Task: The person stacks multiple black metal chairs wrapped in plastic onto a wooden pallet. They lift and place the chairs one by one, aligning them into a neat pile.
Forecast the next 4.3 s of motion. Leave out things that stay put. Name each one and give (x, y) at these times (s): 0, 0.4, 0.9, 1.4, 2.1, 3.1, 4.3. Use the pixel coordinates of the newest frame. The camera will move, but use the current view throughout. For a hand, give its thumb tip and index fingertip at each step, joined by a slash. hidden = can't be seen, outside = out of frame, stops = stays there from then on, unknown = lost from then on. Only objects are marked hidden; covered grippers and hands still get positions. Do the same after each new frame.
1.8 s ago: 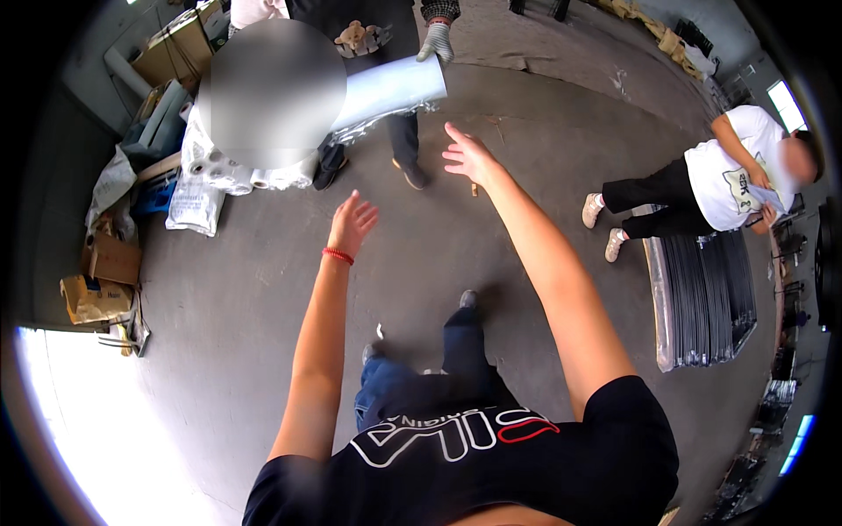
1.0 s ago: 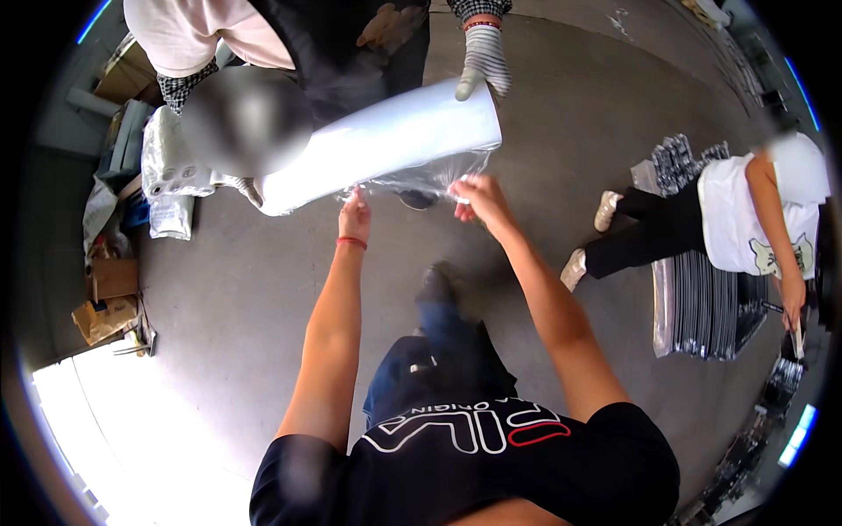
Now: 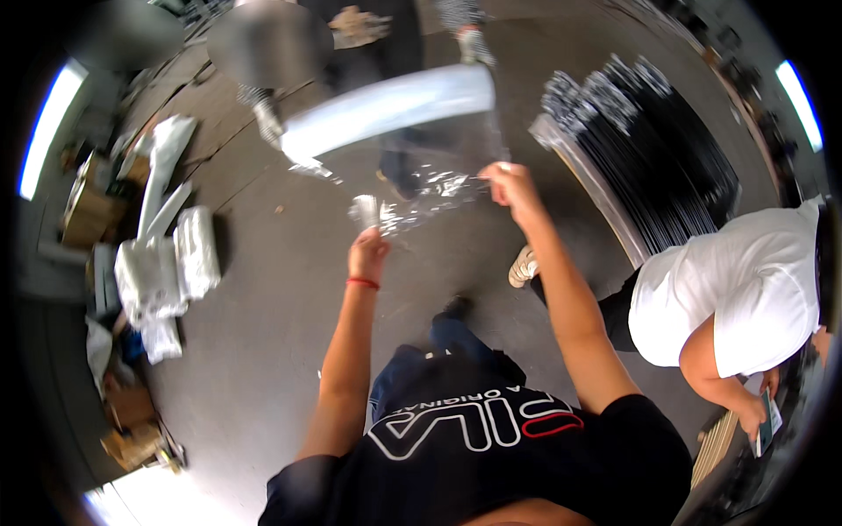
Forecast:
clear plastic stretch film: (414, 168) (414, 144) (408, 165) (460, 309) (531, 355) (653, 331) (691, 334)
left hand: (375, 229)/(377, 230) (372, 208)/(374, 210) (357, 258)/(357, 257) (383, 402)/(387, 400) (482, 457)/(489, 454) (649, 365)/(649, 365) (676, 327)/(672, 317)
right hand: (490, 170)/(483, 179) (478, 152)/(470, 162) (469, 222)/(464, 229) (485, 432)/(489, 426) (570, 488)/(573, 487) (685, 381)/(685, 380) (705, 320)/(705, 320)

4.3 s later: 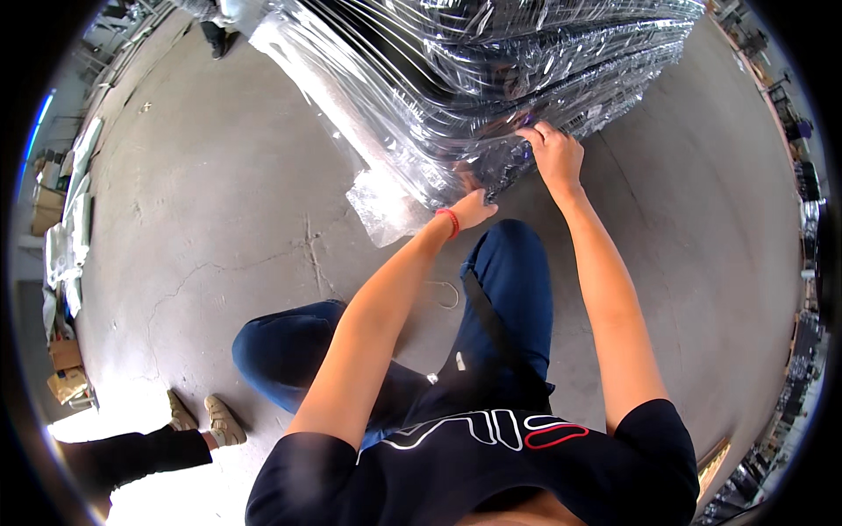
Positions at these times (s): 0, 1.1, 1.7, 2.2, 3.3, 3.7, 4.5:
clear plastic stretch film: (441, 138) (454, 138) (456, 153) (439, 150) (438, 144) (445, 146) (454, 155)
left hand: (493, 208)/(485, 196) (468, 169)/(402, 149) (477, 187)/(414, 181) (452, 200)/(413, 183) (388, 147)/(403, 155) (405, 175)/(391, 170) (465, 181)/(478, 153)
right hand: (523, 128)/(531, 136) (506, 122)/(514, 136) (504, 127)/(502, 129) (501, 128)/(500, 123) (513, 129)/(505, 127) (503, 128)/(501, 129) (491, 169)/(485, 170)

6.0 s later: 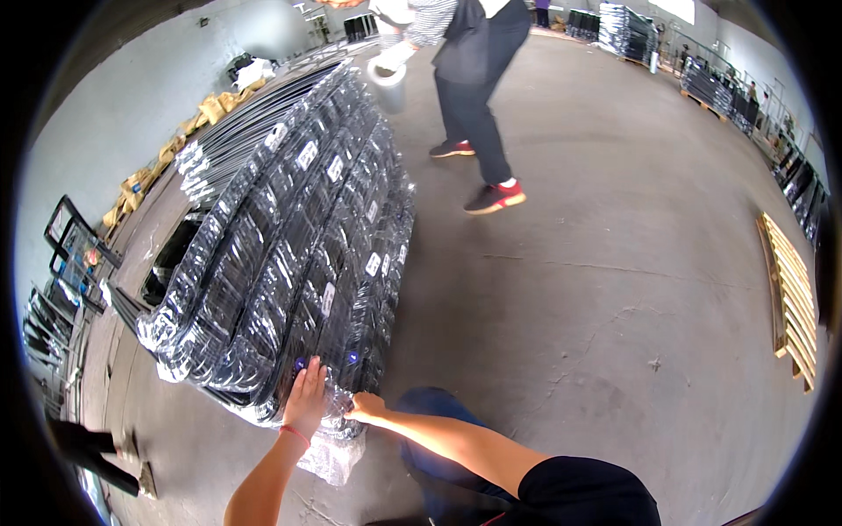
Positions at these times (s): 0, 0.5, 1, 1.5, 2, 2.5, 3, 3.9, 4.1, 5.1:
clear plastic stretch film: (322, 381) (324, 371) (314, 382) (314, 384) (313, 383) (314, 384) (318, 378) (320, 390) (385, 395) (385, 395)
right hand: (344, 417)/(358, 408) (341, 390)/(334, 400) (354, 378)/(334, 380) (349, 369)/(327, 375) (345, 368)/(325, 374) (345, 366)/(328, 377) (347, 368)/(329, 376) (351, 373)/(337, 383) (329, 404)/(347, 416) (125, 365)/(136, 380)

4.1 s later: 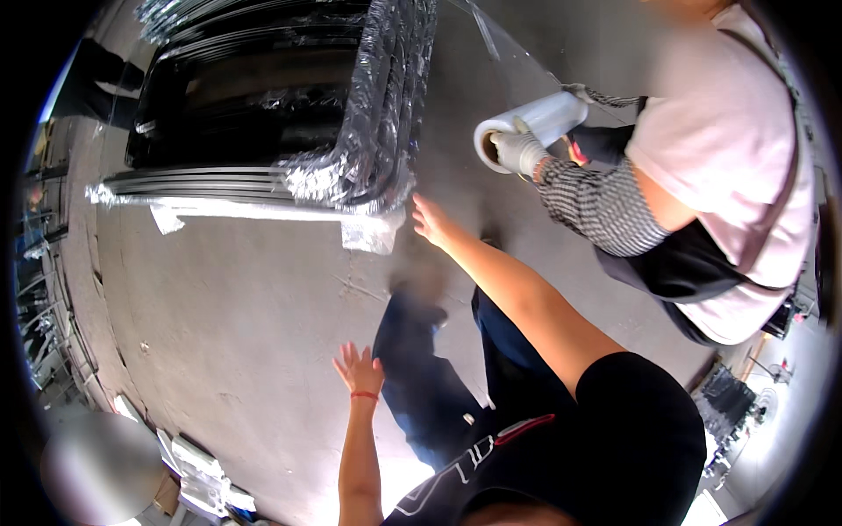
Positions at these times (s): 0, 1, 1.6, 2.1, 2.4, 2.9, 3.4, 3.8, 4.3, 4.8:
left hand: (376, 358)/(366, 346) (190, 405)/(195, 399) (165, 358)/(169, 357) (87, 262)/(92, 258) (78, 226)/(83, 222) (68, 219)/(74, 216) (71, 243)/(75, 239) (66, 257)/(71, 252) (60, 295)/(64, 289) (58, 325)/(60, 319)
right hand: (414, 192)/(415, 199) (246, 241)/(250, 247) (108, 194)/(116, 196) (104, 215)/(112, 214) (105, 193)/(113, 192) (65, 186)/(82, 166) (52, 246)/(63, 228) (41, 266)/(51, 248) (40, 288)/(50, 268) (49, 329)/(54, 314)

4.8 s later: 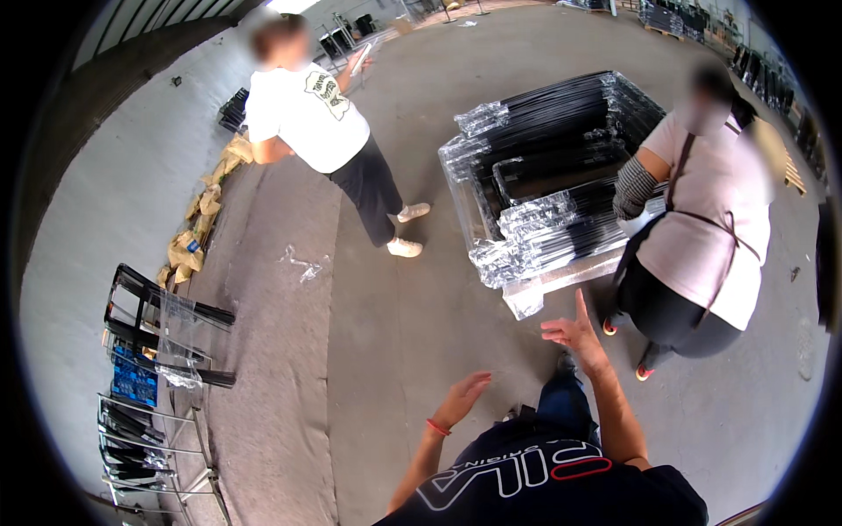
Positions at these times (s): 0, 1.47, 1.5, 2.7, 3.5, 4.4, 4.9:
left hand: (484, 384)/(490, 373) (563, 433)/(575, 421) (561, 433)/(574, 421) (564, 434)/(575, 422) (556, 435)/(568, 422) (558, 434)/(569, 417) (563, 426)/(574, 409)
right hand: (564, 322)/(582, 295) (563, 439)/(559, 396) (563, 440)/(557, 398) unknown

